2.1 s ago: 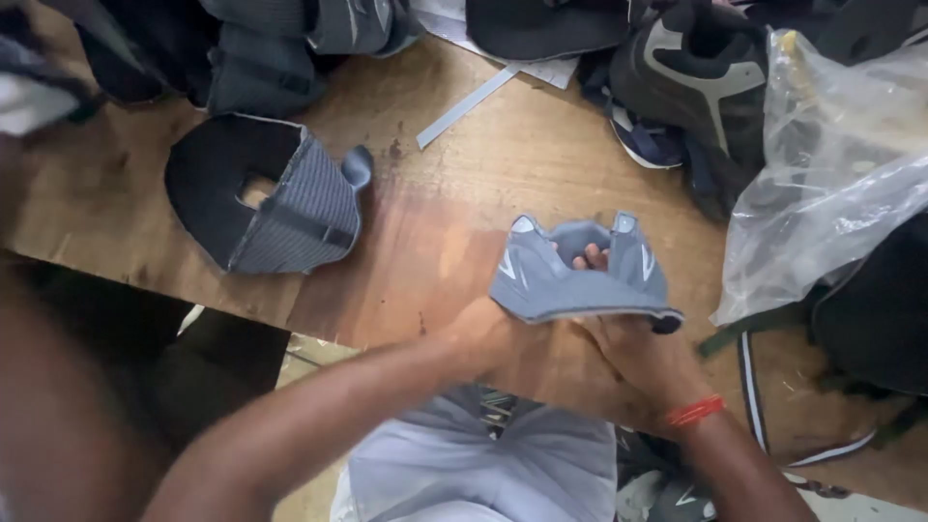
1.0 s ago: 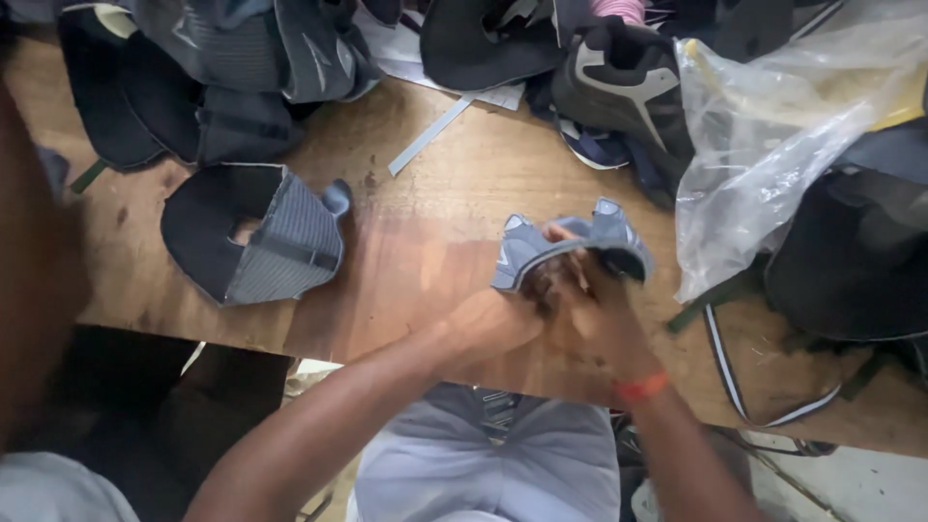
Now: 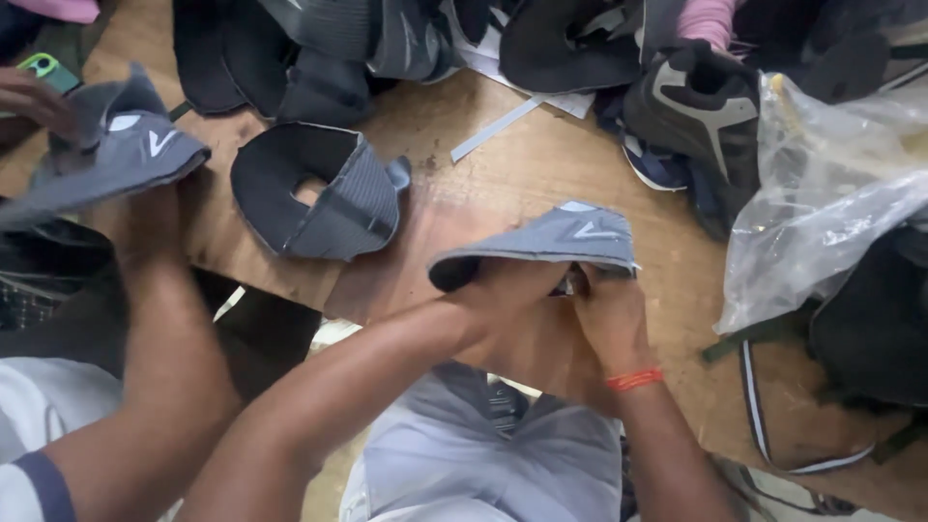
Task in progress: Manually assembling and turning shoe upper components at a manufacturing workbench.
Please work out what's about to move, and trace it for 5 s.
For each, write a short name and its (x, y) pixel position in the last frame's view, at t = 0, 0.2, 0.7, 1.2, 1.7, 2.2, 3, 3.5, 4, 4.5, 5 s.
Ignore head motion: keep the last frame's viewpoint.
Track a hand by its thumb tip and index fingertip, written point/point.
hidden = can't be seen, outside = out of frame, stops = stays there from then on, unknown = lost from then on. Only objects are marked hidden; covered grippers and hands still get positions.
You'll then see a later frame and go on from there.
gray shoe upper with white logo: (544, 246) (545, 245) (541, 246) (536, 251) (546, 273) (565, 273) (556, 273) (549, 274) (560, 288) (541, 277) (507, 273)
left hand: (571, 238)/(575, 229) (559, 238)/(565, 228) (548, 263)/(559, 241) (546, 251)/(553, 225) (570, 270)/(573, 245) (584, 275)/(585, 254) (553, 301)/(565, 264) (553, 320)/(565, 272) (565, 340)/(580, 304) (536, 360)/(540, 344) (551, 342)/(570, 298)
right hand: (575, 277)/(575, 256) (580, 261)/(582, 247) (582, 265)/(586, 253) (575, 287)/(574, 268) (582, 304)/(586, 291) (604, 297)/(610, 285) (565, 317)/(581, 290) (537, 342)/(563, 297) (564, 323)/(567, 301) (546, 330)/(532, 300) (570, 254)/(560, 218)

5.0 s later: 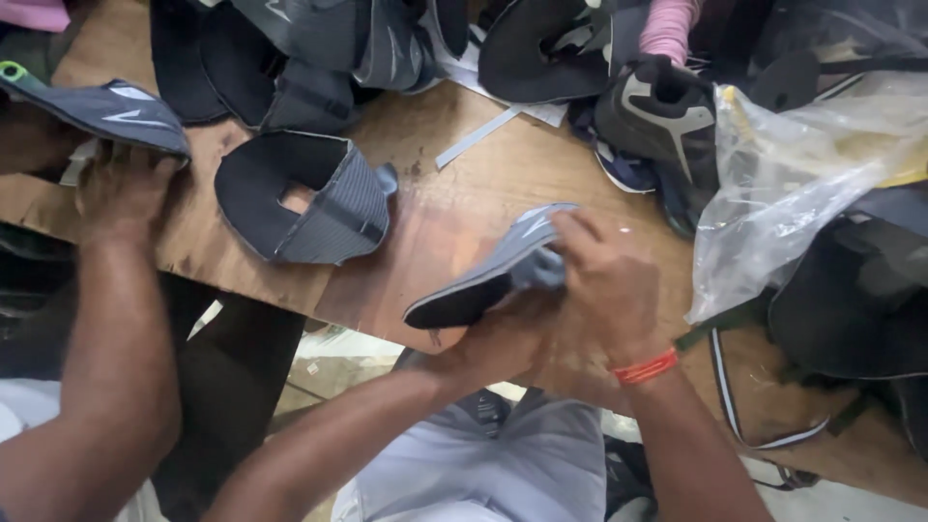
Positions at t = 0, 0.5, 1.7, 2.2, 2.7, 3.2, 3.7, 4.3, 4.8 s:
gray shoe upper with white logo: (500, 273) (588, 272) (602, 272) (615, 273) (605, 281) (601, 283) (608, 302) (609, 289) (801, 428)
left hand: (540, 338)/(557, 296) (536, 292)/(542, 269) (541, 286)/(560, 265) (533, 301)/(556, 278) (565, 337)/(566, 280) (572, 352)/(572, 292) (572, 384)/(564, 357) (596, 361)/(588, 337) (719, 407)/(732, 388)
right hand: (562, 251)/(552, 219) (573, 287)/(551, 248) (574, 278)/(583, 244) (589, 276)/(581, 252) (586, 293)/(574, 265) (603, 328)/(575, 307) (555, 313)/(544, 290) (550, 314)/(553, 284) (490, 390)/(475, 353)

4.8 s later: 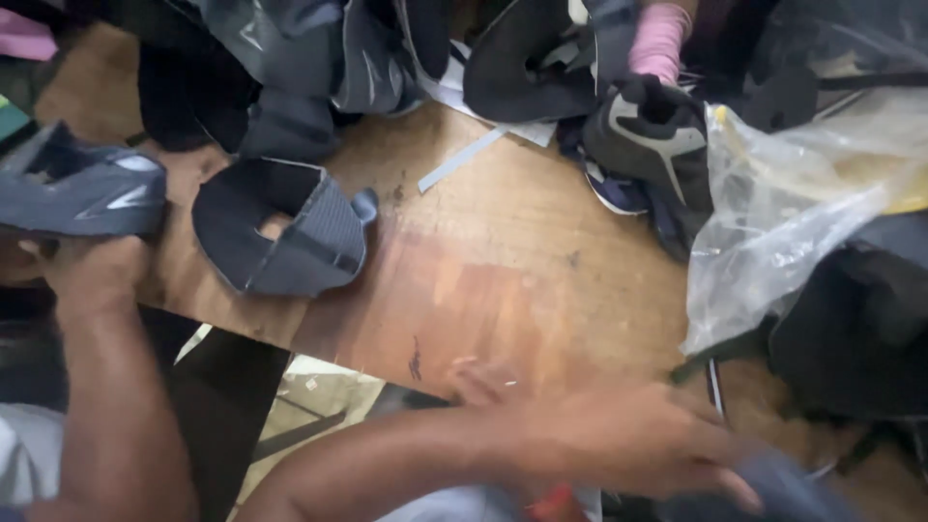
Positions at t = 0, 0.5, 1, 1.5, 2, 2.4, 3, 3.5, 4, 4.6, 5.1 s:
gray shoe upper with white logo: hidden outside (608, 176) (559, 364) (534, 357) (515, 281) (555, 255) (565, 289) (561, 275) (575, 246) (575, 272)
left hand: (684, 461)/(701, 437) (638, 31)/outside (589, 260)/(600, 219) (501, 428)/(527, 405) (457, 393)/(501, 351) (494, 322)/(532, 283) (520, 304)/(517, 287) (514, 335)/(526, 318) (528, 336)/(535, 288) (533, 327)/(529, 294) (544, 310)/(543, 283)
right hand: (455, 426)/(440, 386) (548, 364)/(558, 344) (546, 381)/(557, 358) (647, 448)/(655, 436) (608, 480)/(606, 443) (501, 411)/(498, 382) (543, 309)/(554, 292) (545, 329)/(547, 307) (539, 317)/(540, 297) (547, 252)/(557, 237) (553, 310)/(552, 308)

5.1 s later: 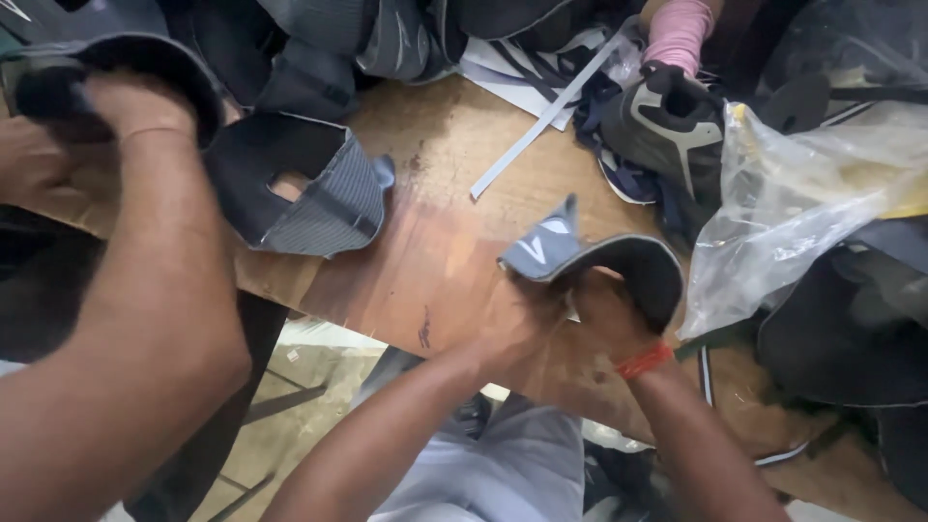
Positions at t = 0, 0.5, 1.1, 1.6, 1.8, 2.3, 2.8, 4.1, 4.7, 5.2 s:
gray shoe upper with white logo: (592, 268) (561, 280) (580, 284) (572, 240) (573, 252) (563, 288) (573, 264) (571, 278) (556, 247) (529, 268)
left hand: (563, 301)/(563, 276) (562, 310)/(569, 276) (555, 325)/(564, 313) (553, 286)/(561, 280) (554, 277)/(563, 273) (534, 330)/(547, 309) (549, 299)/(569, 267) (530, 328)/(538, 310) (545, 298)/(546, 296) (522, 287)/(518, 284)
right hand: (564, 304)/(563, 302) (563, 303)/(563, 272) (565, 298)/(568, 296) (563, 328)/(556, 304) (566, 334)/(558, 302) (554, 337)/(558, 325) (571, 320)/(566, 286) (574, 318)/(578, 314) (530, 309)/(541, 302) (561, 302)/(555, 270)

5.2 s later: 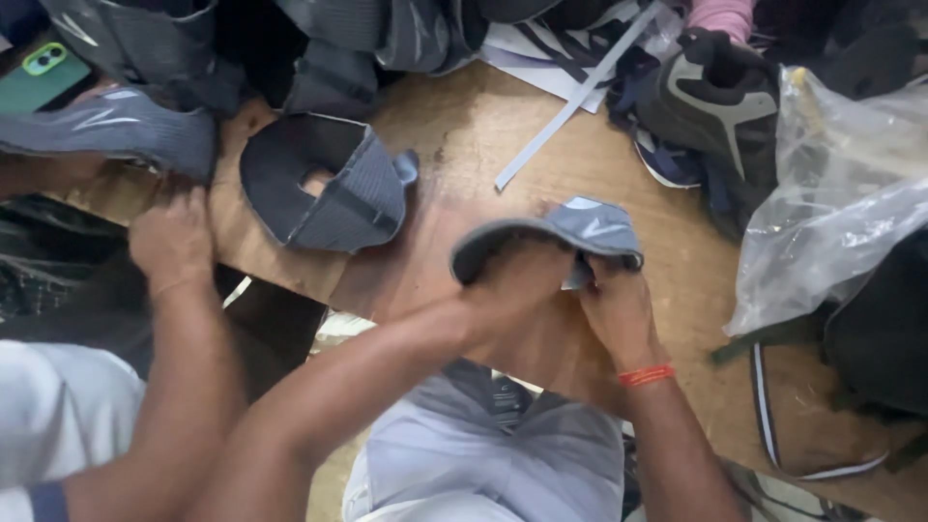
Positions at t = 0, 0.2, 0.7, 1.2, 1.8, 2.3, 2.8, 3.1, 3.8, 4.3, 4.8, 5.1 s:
gray shoe upper with white logo: (554, 242) (546, 246) (571, 244) (570, 243) (549, 256) (555, 269) (541, 262) (541, 257) (551, 263) (507, 243) (566, 248) (600, 246)
left hand: (547, 263)/(546, 260) (558, 267)/(574, 231) (589, 244)/(584, 227) (584, 235)/(593, 216) (562, 254)/(578, 237) (558, 283)/(574, 250) (537, 287)/(547, 237) (533, 284)/(550, 245) (543, 337)/(554, 303) (552, 325)/(566, 285) (533, 260)/(552, 237) (526, 256)/(556, 238)
right hand: (587, 277)/(581, 243) (582, 281)/(576, 251) (616, 292)/(617, 263) (608, 296)/(605, 270) (590, 295)/(589, 282) (581, 315)/(575, 292) (517, 334)/(548, 293) (528, 320)/(543, 280) (536, 296)/(519, 252) (575, 228)/(556, 202) (531, 310)/(534, 268) (574, 261)/(573, 240)

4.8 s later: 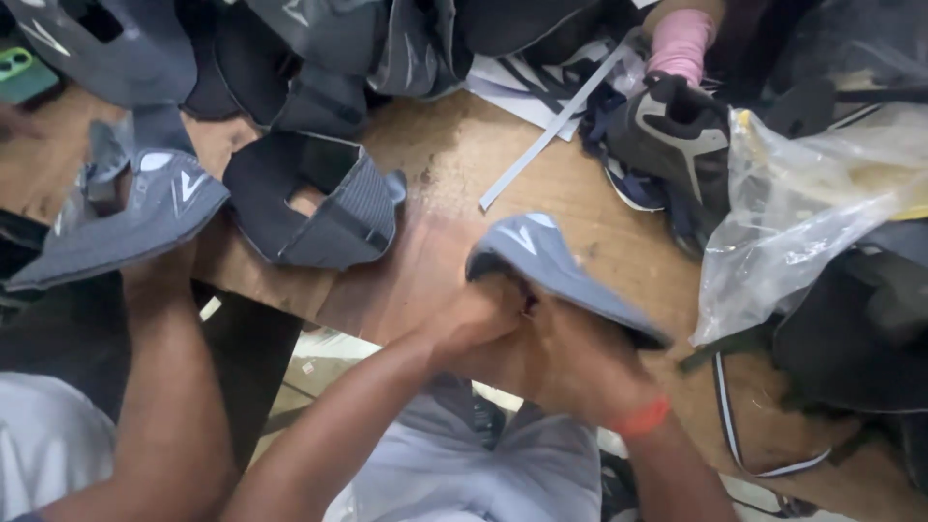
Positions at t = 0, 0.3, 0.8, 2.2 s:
gray shoe upper with white logo: (558, 276) (585, 276) (584, 288) (596, 290)
left hand: (526, 286)/(543, 266) (520, 283)/(548, 267) (534, 296)/(546, 281) (531, 325)/(546, 297)
right hand: (527, 332)/(531, 292) (559, 289)/(558, 270) (535, 302)/(558, 273) (571, 293)/(574, 276)

